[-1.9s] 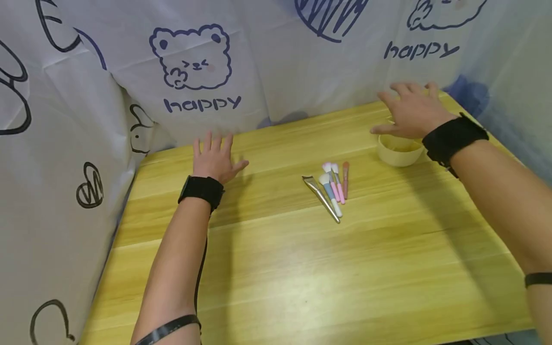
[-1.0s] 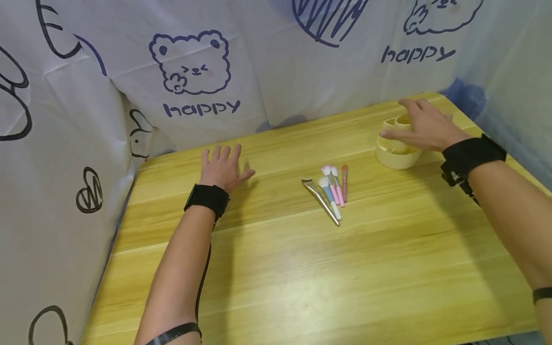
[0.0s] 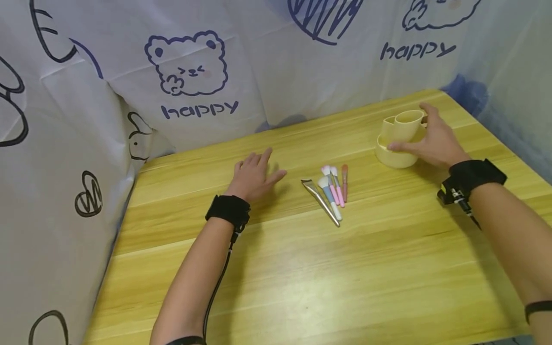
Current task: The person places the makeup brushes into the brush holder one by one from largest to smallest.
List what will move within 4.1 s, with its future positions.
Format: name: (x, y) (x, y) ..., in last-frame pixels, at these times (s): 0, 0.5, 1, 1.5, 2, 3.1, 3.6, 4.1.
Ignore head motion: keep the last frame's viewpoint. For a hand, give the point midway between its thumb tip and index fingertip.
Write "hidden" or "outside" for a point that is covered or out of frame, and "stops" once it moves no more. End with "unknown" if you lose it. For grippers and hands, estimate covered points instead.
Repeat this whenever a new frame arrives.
gold angled makeup brush: (322, 201) (322, 201) (322, 201) (322, 201) (322, 203) (316, 193) (321, 177) (335, 169)
left hand: (276, 160) (288, 163) (295, 170) (308, 191) (314, 196) (317, 185) (318, 167) (334, 162)
right hand: (399, 124) (400, 127) (400, 130) (402, 132) (400, 134) stops

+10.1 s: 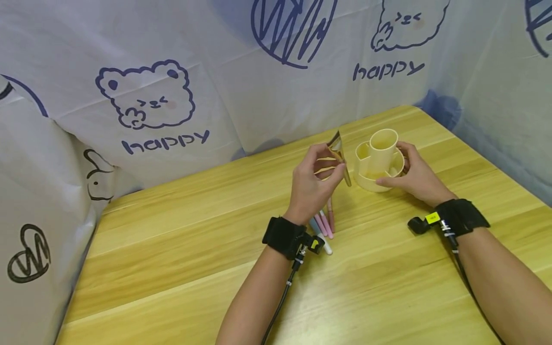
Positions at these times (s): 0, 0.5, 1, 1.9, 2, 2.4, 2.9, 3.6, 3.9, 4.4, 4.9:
gold angled makeup brush: (342, 158) (341, 159) (342, 159) (343, 159) (344, 159) (345, 160) (346, 161) (352, 149) (355, 149) (354, 151) (355, 154)
left hand: (335, 160) (335, 160) (335, 160) (337, 161) (337, 161) (339, 161) (340, 161) (345, 149) (348, 149) stops

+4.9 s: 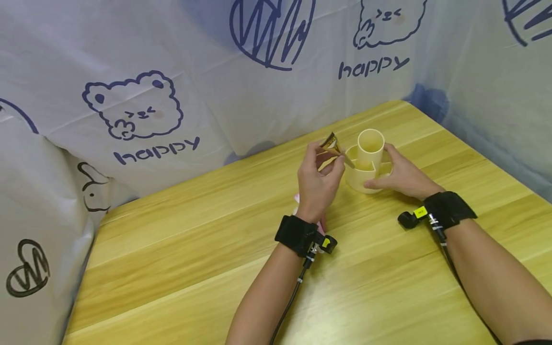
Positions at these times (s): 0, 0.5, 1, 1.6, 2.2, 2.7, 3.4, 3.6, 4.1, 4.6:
gold angled makeup brush: (339, 152) (340, 152) (343, 153) (345, 155) (348, 158) (351, 158) (356, 161) (371, 168) (380, 163) (379, 163)
left hand: (334, 151) (334, 151) (337, 153) (339, 153) (342, 156) (346, 159) (346, 159) (344, 158) (332, 161) (324, 165)

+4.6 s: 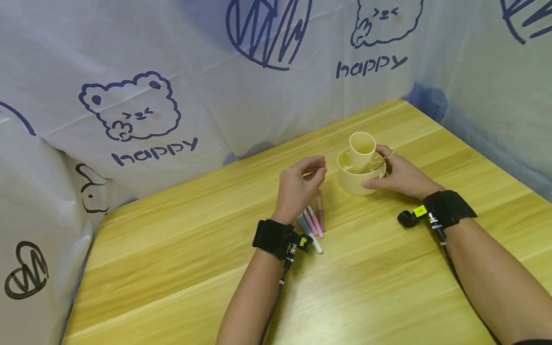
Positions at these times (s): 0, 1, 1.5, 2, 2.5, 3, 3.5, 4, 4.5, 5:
blue and white makeup brush: (308, 230) (308, 230) (308, 230) (308, 230) (308, 231) (308, 231) (303, 231) (296, 226) (290, 222) (288, 216)
left hand: (321, 165) (315, 198) (306, 210) (300, 217) (301, 221) (302, 223) (298, 222) (295, 218) (289, 216) (285, 208)

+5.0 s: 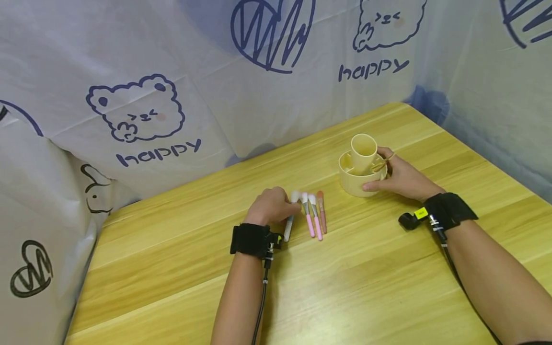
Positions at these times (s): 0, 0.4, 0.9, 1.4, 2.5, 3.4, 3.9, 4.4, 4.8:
blue and white makeup brush: (291, 218) (289, 213) (291, 210) (293, 205) stops
left hand: (287, 209) (288, 207) (291, 206) (293, 203) stops

